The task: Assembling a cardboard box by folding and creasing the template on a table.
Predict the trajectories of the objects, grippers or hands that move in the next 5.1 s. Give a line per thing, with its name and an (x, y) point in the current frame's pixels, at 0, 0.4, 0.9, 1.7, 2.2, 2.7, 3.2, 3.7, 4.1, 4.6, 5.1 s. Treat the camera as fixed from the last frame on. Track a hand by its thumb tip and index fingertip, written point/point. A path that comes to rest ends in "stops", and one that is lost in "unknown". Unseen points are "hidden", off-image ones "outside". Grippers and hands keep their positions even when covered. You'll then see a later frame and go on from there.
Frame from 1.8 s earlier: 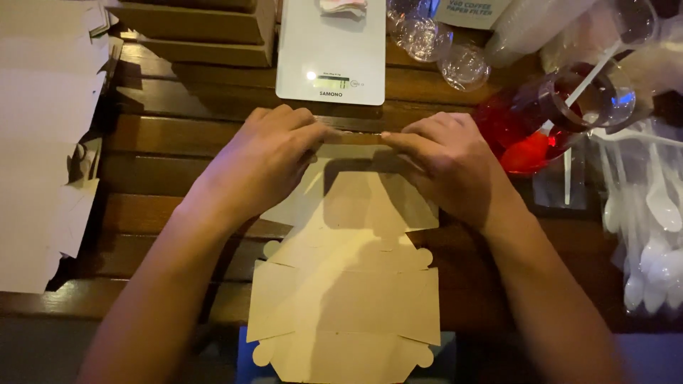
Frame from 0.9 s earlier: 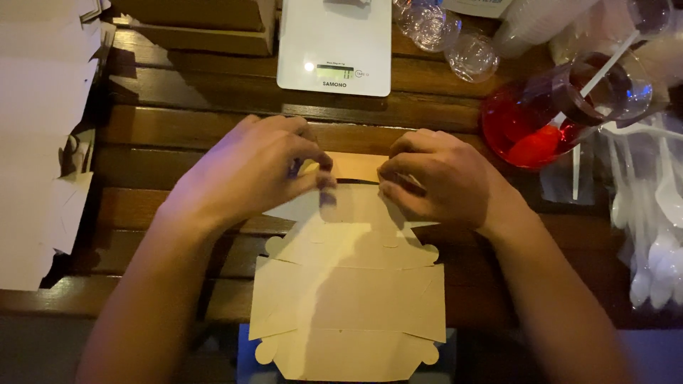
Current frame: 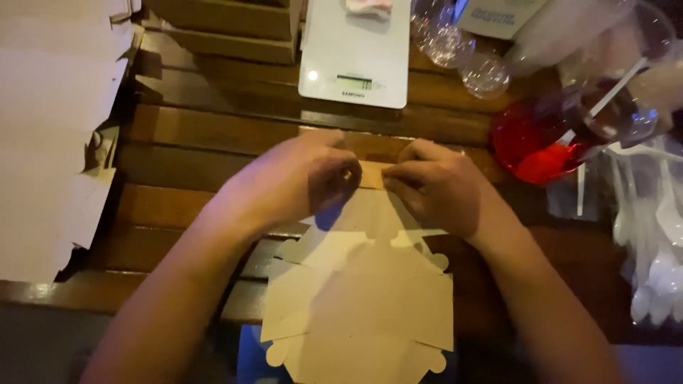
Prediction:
left hand: (351, 191)/(349, 186) (356, 182)/(352, 171) (317, 179)/(317, 166) (331, 181)/(328, 173) (355, 185)/(351, 171) (356, 187)/(356, 178) (355, 194)/(358, 179) (340, 182)/(341, 178) (325, 180)/(327, 170) (296, 186)/(295, 164) (298, 187)/(295, 165)
right hand: (388, 183)/(386, 175) (395, 184)/(391, 177) (390, 186)/(390, 178) (402, 184)/(404, 178) (391, 184)/(393, 176) (388, 185)/(388, 179) (389, 186)/(384, 179) (399, 181)/(392, 178) (392, 187)/(388, 180) (351, 185)/(348, 177) (365, 181)/(362, 176)

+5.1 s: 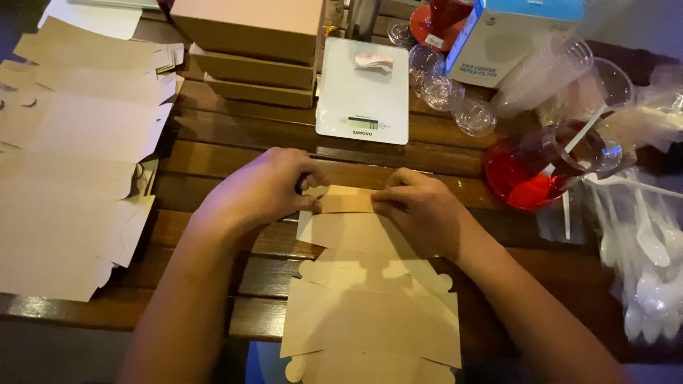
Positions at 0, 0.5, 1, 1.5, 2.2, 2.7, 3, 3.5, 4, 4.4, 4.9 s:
left hand: (317, 212)/(315, 193) (318, 213)/(316, 191) (321, 212)/(329, 193) (370, 211)/(378, 208) (353, 207)/(358, 205) (339, 209)/(342, 203) (341, 213)/(341, 195) (336, 214)/(338, 186) (333, 212)/(344, 158) (328, 217)/(335, 167) (330, 216)/(341, 159)
right hand: (375, 207)/(373, 203) (347, 207)/(341, 200) (403, 214)/(401, 206) (403, 213)/(398, 204) (402, 213)/(400, 204) (411, 214)/(407, 207) (373, 206)/(371, 199) (372, 209)/(366, 205) (355, 205)/(337, 198) (356, 211)/(344, 203) (352, 206)/(342, 199)

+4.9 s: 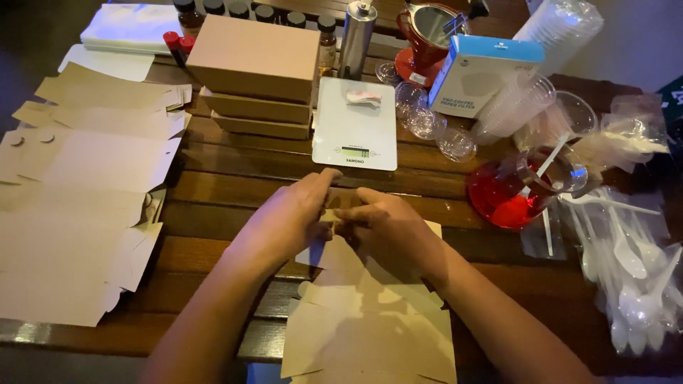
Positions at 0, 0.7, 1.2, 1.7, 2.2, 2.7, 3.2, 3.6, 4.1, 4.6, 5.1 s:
left hand: (327, 237)/(336, 184) (328, 234)/(335, 203) (324, 232)/(341, 174) (325, 230)/(341, 173) (328, 237)/(339, 197) (367, 250)/(367, 237) (357, 232)/(351, 226) (348, 234)/(341, 221) (340, 236)/(334, 216) (339, 241)/(332, 215) (351, 261)/(338, 221)
right hand: (347, 227)/(338, 221) (399, 232)/(396, 224) (385, 230)/(379, 230) (352, 227)/(351, 222) (413, 234)/(410, 226) (411, 232)/(407, 223) (414, 232)/(405, 221) (414, 232)/(406, 222) (412, 231)/(409, 223) (413, 231)/(410, 218) (410, 250)/(409, 217)

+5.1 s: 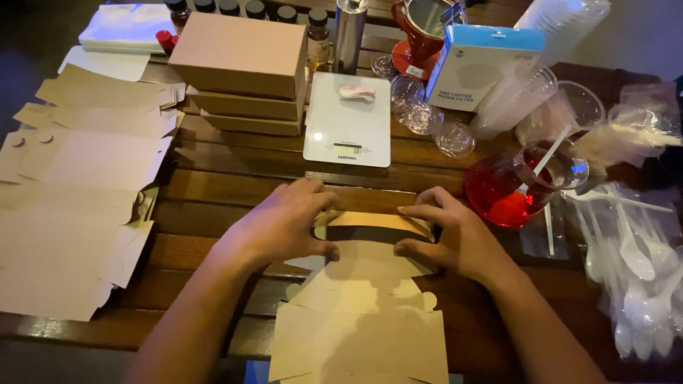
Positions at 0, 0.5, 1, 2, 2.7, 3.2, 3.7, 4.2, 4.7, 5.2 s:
flat die-cut cardboard box template: (360, 306) (360, 306) (357, 287) (365, 267) (366, 268) (362, 272) stops
left hand: (339, 260)/(327, 219) (336, 262)/(339, 213) (331, 237)/(357, 187) (348, 235)/(358, 199) (359, 239)/(356, 206) (346, 204)/(344, 217) (343, 231)/(343, 221) (348, 229)/(344, 223) (348, 232)/(342, 224) (334, 231)/(333, 216)
right hand: (401, 249)/(400, 215) (408, 242)/(404, 216) (416, 230)/(417, 198) (403, 248)/(412, 206) (409, 246)/(412, 213) (409, 284)/(405, 239) (401, 261)/(402, 239) (369, 293)/(358, 265) (372, 291)/(364, 274) (386, 256)/(387, 240)

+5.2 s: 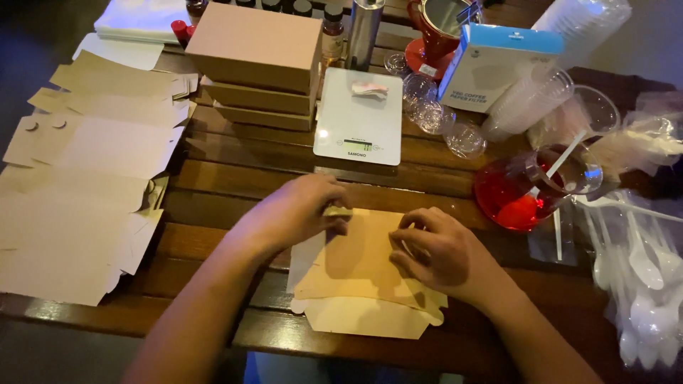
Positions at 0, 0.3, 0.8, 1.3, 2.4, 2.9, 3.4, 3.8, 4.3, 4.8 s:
left hand: (342, 227)/(341, 212) (319, 221)/(309, 208) (319, 222)/(312, 208) (322, 222)/(310, 205) (308, 225)/(308, 205) (308, 226)/(308, 204) (305, 226)/(310, 199) stops
right hand: (393, 253)/(395, 237) (398, 252)/(402, 231) (344, 227)/(342, 222) (336, 222)/(339, 223) (407, 231)/(404, 222) (337, 218)/(340, 218) (410, 231)/(410, 224) (356, 227)/(359, 220) (357, 226)/(365, 220) (415, 234)/(413, 226)

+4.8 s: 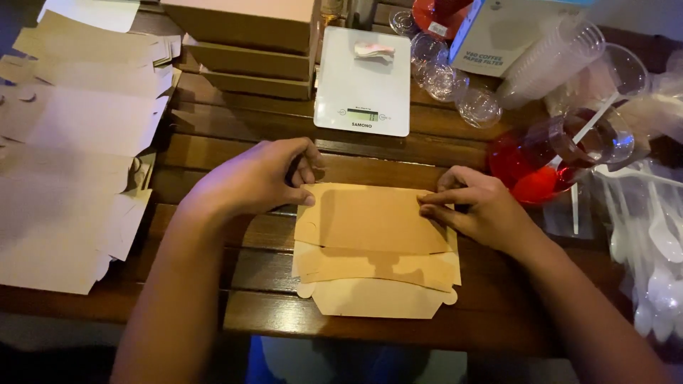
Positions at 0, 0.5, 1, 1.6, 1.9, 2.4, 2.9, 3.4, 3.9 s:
right hand: (425, 211)/(423, 202) (355, 202)/(355, 197) (348, 199)/(349, 195) (430, 212)/(429, 205) (428, 211)/(426, 200) (381, 202)/(381, 194) (335, 201)/(339, 197) (412, 208)/(411, 199) (421, 209)/(418, 197)

